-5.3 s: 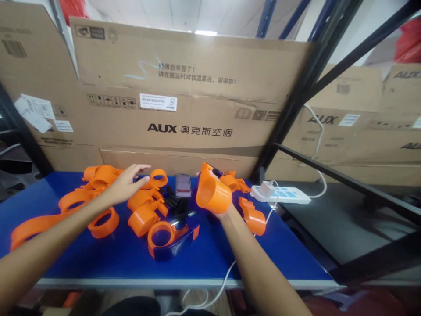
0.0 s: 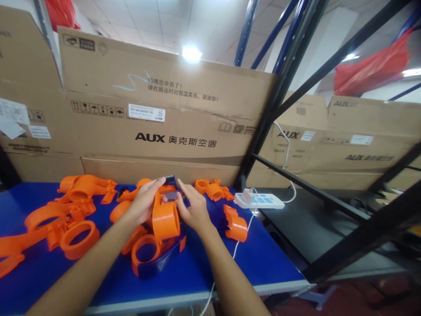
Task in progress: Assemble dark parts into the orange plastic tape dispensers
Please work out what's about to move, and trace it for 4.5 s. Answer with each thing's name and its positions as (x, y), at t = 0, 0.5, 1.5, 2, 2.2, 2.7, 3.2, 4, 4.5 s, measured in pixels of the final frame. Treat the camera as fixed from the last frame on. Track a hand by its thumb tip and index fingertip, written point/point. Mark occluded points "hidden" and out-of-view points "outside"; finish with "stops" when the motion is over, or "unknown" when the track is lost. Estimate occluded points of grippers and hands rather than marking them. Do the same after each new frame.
orange tape dispenser: (166, 213) (171, 219) (150, 221) (149, 202) (157, 218) (157, 225) (140, 214) (161, 227) (153, 217)
small dark blue plastic part: (171, 181) (174, 185) (198, 186) hidden hidden hidden hidden hidden hidden
left hand: (166, 178)/(167, 183) (172, 184)/(174, 189) (163, 182)/(162, 185) (150, 173)/(155, 177) (164, 182)/(162, 184) (166, 182)/(167, 188) (151, 173)/(153, 184) (170, 188)/(168, 190) (156, 175)/(158, 181)
right hand: (179, 194)/(177, 177) (179, 197)/(176, 181) (199, 184)/(193, 183) (206, 182)/(206, 182) (196, 185)/(194, 178) (180, 195)/(176, 187) (178, 214)/(175, 209) (184, 192)/(183, 193) (190, 226)/(188, 227)

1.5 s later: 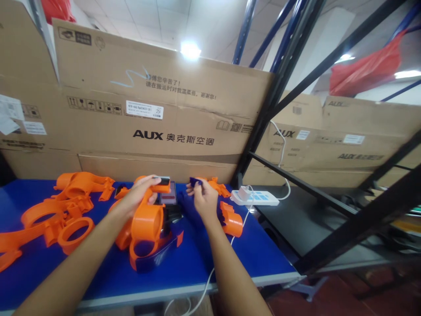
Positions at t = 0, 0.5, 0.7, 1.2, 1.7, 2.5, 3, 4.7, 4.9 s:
orange tape dispenser: (148, 215) (147, 198) (156, 212) (154, 220) (138, 209) (156, 222) (149, 213) hidden (93, 203)
left hand: (161, 179)/(159, 182) (148, 170)/(153, 174) (162, 178)/(160, 181) (164, 179)/(165, 184) (148, 170)/(151, 181) (167, 185)/(166, 187) (154, 172)/(155, 178) unknown
right hand: (196, 181)/(190, 180) (203, 179)/(203, 179) (193, 182)/(191, 175) (177, 192)/(174, 183) (176, 211)/(173, 205) (181, 188)/(181, 190) (187, 222)/(185, 223) (179, 196)/(176, 200) (179, 197)/(175, 201)

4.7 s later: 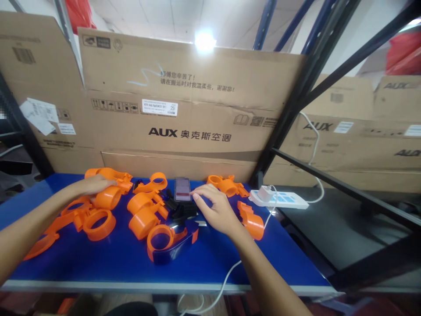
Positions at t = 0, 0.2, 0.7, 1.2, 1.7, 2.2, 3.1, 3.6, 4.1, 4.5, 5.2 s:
orange tape dispenser: hidden (115, 197) (105, 202) stops
orange tape dispenser with dark parts: (166, 242) (166, 242) (166, 242) (168, 240) (187, 215) (176, 190) (175, 219) (181, 222) stops
orange tape dispenser: (144, 221) (144, 221) (144, 221) (144, 220) (148, 211) (126, 203) (127, 209) stops
right hand: (195, 194)/(191, 198) (195, 195)/(191, 199) (191, 204)/(186, 202) (188, 248)/(186, 244) (207, 229)/(206, 228) (194, 206)/(186, 207) (191, 197)/(190, 196) (188, 202)/(190, 207) (190, 201)/(190, 205) stops

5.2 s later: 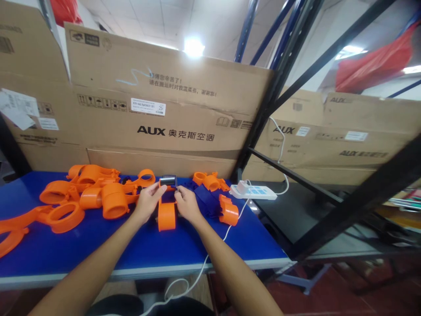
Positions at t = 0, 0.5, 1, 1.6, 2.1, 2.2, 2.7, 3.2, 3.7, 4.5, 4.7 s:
orange tape dispenser with dark parts: (167, 210) (154, 206) (157, 207) (159, 208) (162, 211) (163, 212) (163, 219) (161, 219) (163, 215) (163, 220) (162, 219)
small dark blue plastic part: hidden hidden hidden hidden (177, 184) (177, 185) (174, 194) (174, 194) (167, 187) (171, 191) (171, 191)
left hand: (166, 186)/(167, 183) (152, 177)/(161, 184) (155, 180)/(157, 186) (158, 181)/(159, 187) (163, 185)/(163, 187) (164, 186)/(164, 188) (167, 189)/(166, 192) (167, 189)/(166, 192) (162, 183)/(164, 191) (167, 188)/(167, 192) (167, 188)/(165, 192)
right hand: (177, 192)/(177, 198) (175, 193)/(175, 198) (207, 184)/(205, 177) (206, 185)/(203, 182) (177, 192)/(177, 179) (173, 193)/(174, 179) (172, 197)/(171, 187) (172, 197)/(171, 186) (175, 196)/(171, 185) (177, 197)/(174, 191) (177, 196)/(173, 188)

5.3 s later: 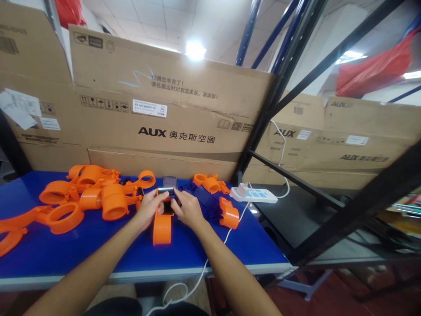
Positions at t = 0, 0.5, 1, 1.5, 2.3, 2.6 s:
orange tape dispenser with dark parts: (162, 222) (158, 223) (156, 216) (159, 216) (159, 219) (152, 215)
small dark blue plastic part: (172, 193) (181, 193) (194, 188) hidden hidden hidden
black roller: hidden hidden hidden hidden (171, 190) (181, 186)
left hand: (169, 192)/(167, 194) (166, 190)/(163, 194) (159, 185)/(161, 188) (162, 186)/(161, 190) (164, 187)/(164, 189) (154, 181)/(162, 189)
right hand: (174, 199)/(172, 186) (183, 191)/(177, 196) (193, 186)/(192, 185) (200, 181)/(199, 179) (175, 194)/(172, 187) (182, 190)/(180, 185)

